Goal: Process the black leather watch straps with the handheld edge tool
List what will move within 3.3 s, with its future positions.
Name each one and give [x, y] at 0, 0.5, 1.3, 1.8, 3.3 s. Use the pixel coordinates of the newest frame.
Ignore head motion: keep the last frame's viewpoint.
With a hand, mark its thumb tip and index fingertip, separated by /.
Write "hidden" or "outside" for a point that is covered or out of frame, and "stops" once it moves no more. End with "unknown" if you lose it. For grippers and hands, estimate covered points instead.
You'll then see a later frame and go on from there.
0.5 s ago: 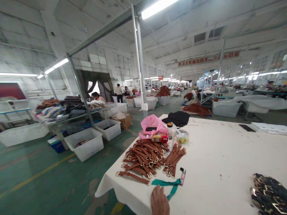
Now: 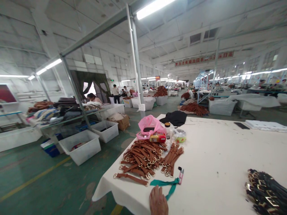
left hand: [163, 196]/[162, 189] [169, 190]/[165, 182] [169, 193]/[165, 184] stops

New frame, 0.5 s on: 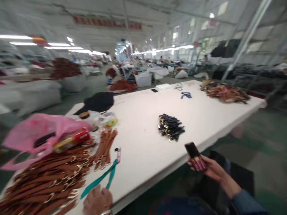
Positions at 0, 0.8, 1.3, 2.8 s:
red keypad mobile phone: [196, 157] [179, 154] [178, 154] [177, 155]
right hand: [196, 152]/[189, 154] [183, 158]/[176, 150] [183, 159]/[176, 150] [182, 154]/[175, 150]

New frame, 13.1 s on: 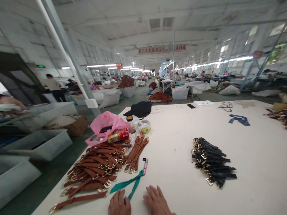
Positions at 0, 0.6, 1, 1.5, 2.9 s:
pink thread snips with teal ribbon: [137, 178] [137, 178] [137, 178] [137, 178] [142, 184]
right hand: outside/[143, 199] outside/[140, 202] stops

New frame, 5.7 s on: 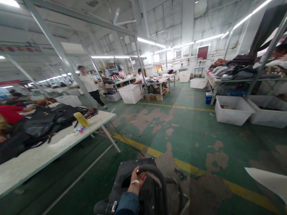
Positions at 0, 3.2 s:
black vacuum hose with nozzle: [148, 169] [202, 204]
left hand: [139, 167]/[141, 168] [207, 200]/[207, 200]

